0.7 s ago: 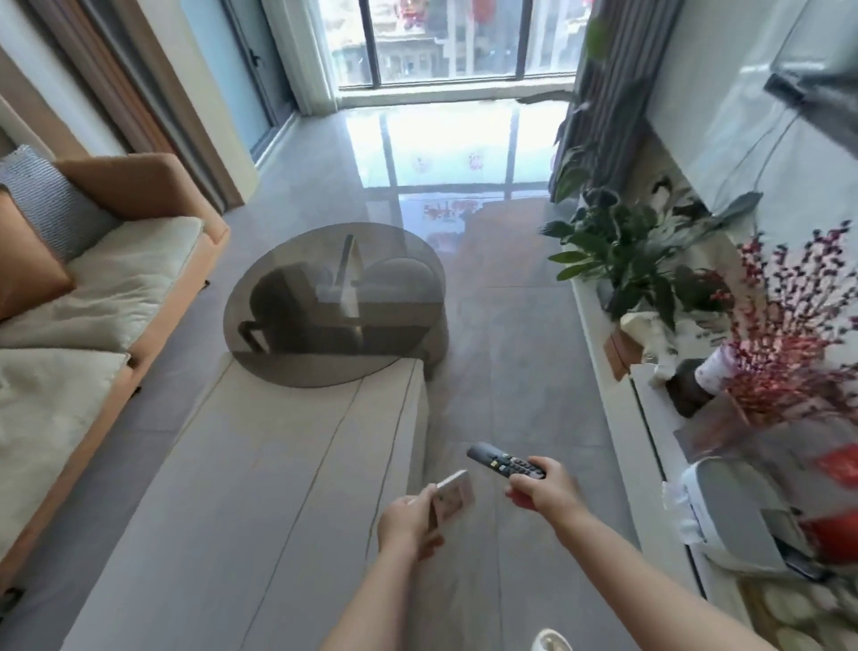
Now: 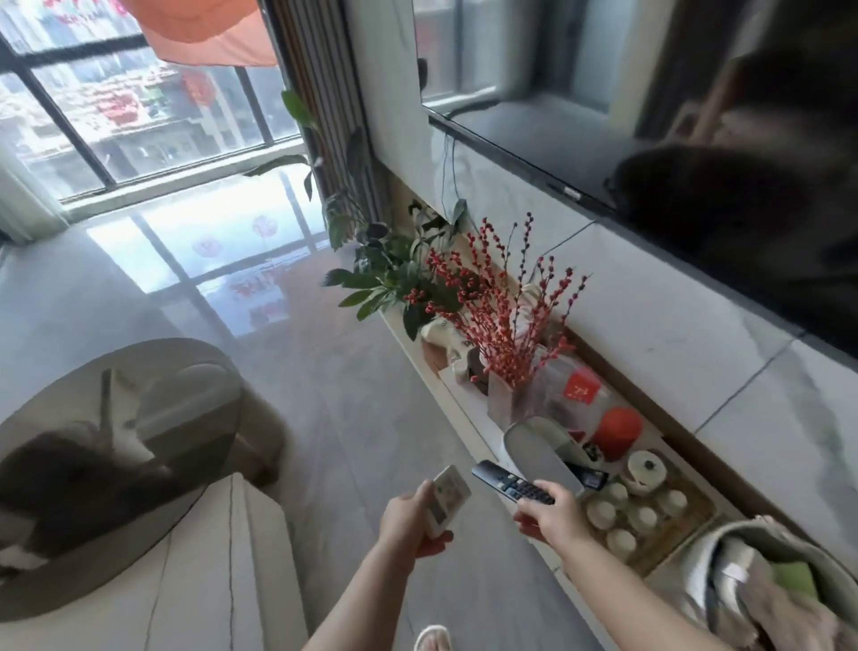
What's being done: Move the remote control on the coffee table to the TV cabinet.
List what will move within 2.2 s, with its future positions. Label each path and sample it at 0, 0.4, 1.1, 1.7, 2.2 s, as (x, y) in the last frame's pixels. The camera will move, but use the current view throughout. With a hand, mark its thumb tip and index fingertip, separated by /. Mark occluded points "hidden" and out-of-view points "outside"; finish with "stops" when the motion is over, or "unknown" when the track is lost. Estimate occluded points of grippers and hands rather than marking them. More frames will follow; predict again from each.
white remote control: (446, 495) (509, 466) (548, 428) stops
black remote control: (513, 485) (570, 479) (587, 460) (577, 456) (576, 454)
left hand: (435, 482)/(441, 506) (503, 455)/(504, 474) (546, 435)/(552, 441) (550, 427)/(550, 437) (550, 439)/(551, 441)
right hand: (520, 509)/(525, 488) (580, 498)/(581, 484) (597, 464)/(599, 467) (584, 460)/(582, 458) (573, 462)/(582, 461)

